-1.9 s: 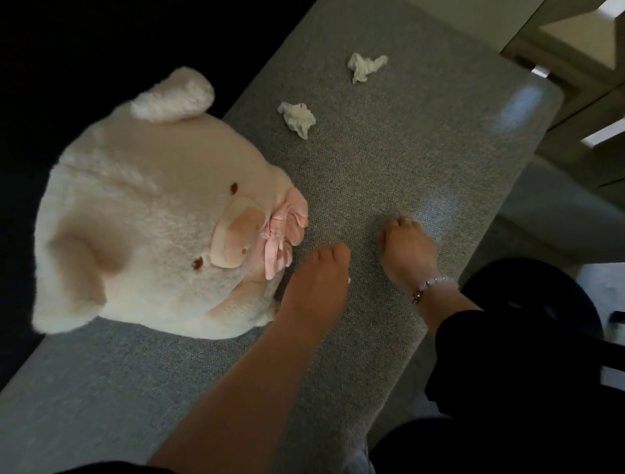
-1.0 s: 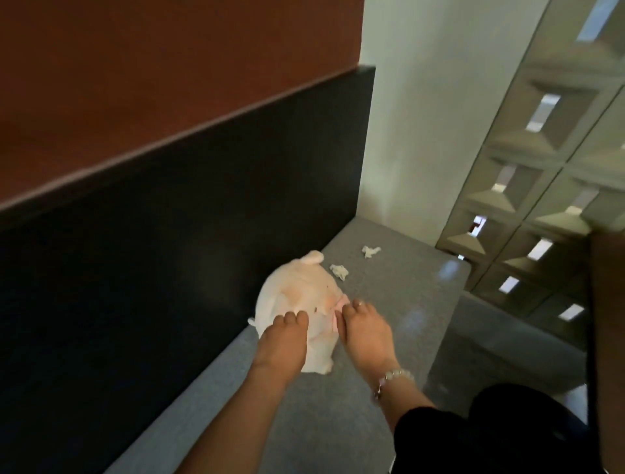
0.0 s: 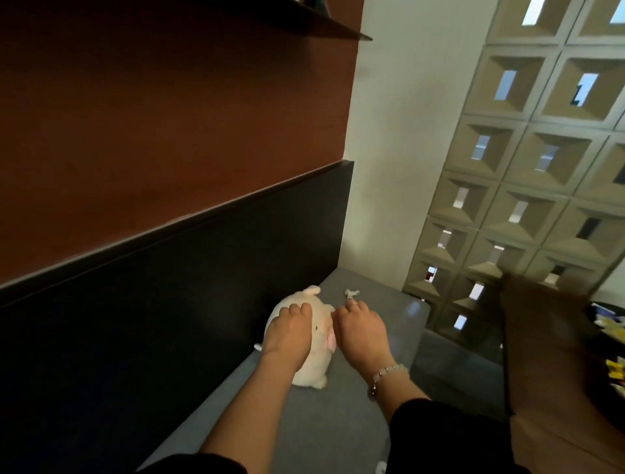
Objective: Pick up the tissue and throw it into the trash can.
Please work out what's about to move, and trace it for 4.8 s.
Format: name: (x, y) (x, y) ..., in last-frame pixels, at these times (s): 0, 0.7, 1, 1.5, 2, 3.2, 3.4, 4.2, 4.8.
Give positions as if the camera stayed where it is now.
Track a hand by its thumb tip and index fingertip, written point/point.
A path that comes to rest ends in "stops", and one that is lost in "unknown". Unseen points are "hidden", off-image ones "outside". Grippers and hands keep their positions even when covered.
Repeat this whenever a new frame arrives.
left hand: (305, 323)/(307, 306) (314, 299)/(315, 286) (263, 369)/(267, 346) outside outside outside outside outside outside
right hand: (331, 317)/(332, 313) (337, 300)/(339, 303) (299, 358)/(303, 359) outside outside outside outside outside outside

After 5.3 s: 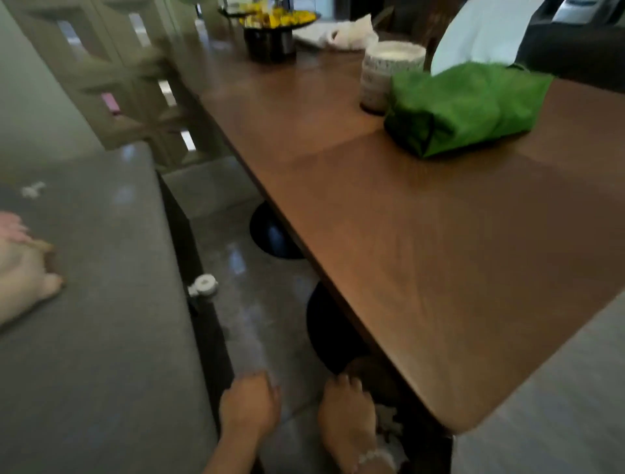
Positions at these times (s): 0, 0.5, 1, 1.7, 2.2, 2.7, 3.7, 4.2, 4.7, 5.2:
left hand: (275, 381)/(265, 385) outside unknown
right hand: (332, 381)/(331, 374) (31, 100)/(53, 106) unknown

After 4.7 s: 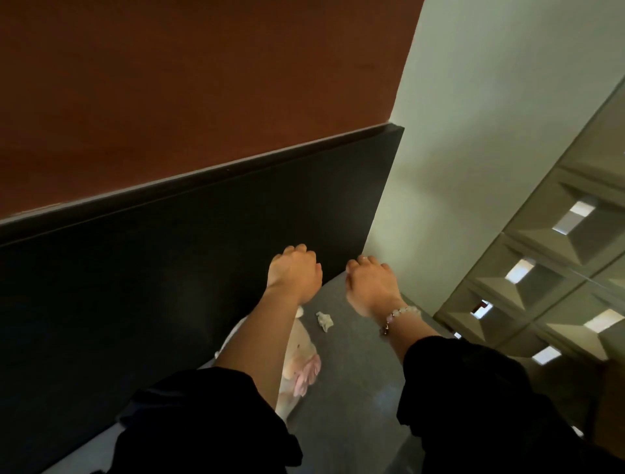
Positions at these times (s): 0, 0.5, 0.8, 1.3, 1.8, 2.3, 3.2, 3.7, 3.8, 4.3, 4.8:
crumpled white tissue: (324, 321) (324, 321) (324, 321) (324, 321) (324, 321) (324, 321) (338, 324) (339, 320) (340, 319) (349, 311) hidden
crumpled white tissue: (361, 305) (361, 305) (361, 305) (361, 305) (361, 305) (361, 305) (361, 305) (358, 305) (358, 306) (360, 318) hidden
left hand: (318, 258)/(309, 256) (363, 271)/(354, 270) (355, 282)/(347, 283) (345, 310)/(339, 309) (336, 319)/(325, 308) (340, 324)/(330, 313) (339, 326)/(338, 322) (338, 321)/(339, 319) (340, 320)/(340, 317) (349, 312)/(348, 308) (353, 281)/(353, 277)
right hand: (345, 272)/(346, 265) (387, 277)/(387, 271) (387, 282)/(385, 280) (379, 313)/(380, 311) (366, 313)/(368, 306) (364, 324)/(369, 304) (355, 314)/(355, 292) (356, 313)/(352, 299) (357, 312)/(353, 301) (363, 315)/(360, 313) (367, 274)/(369, 275)

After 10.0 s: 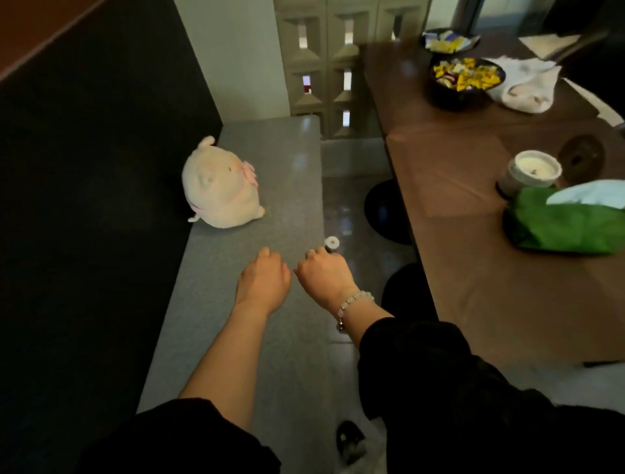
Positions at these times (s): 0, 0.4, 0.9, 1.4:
left hand: (281, 259)/(275, 265) (346, 282)/(336, 285) (478, 417)/(463, 417) (454, 406)/(445, 405)
right hand: (302, 264)/(302, 265) (363, 289)/(360, 289) (493, 425)/(493, 421) (479, 439)/(484, 434)

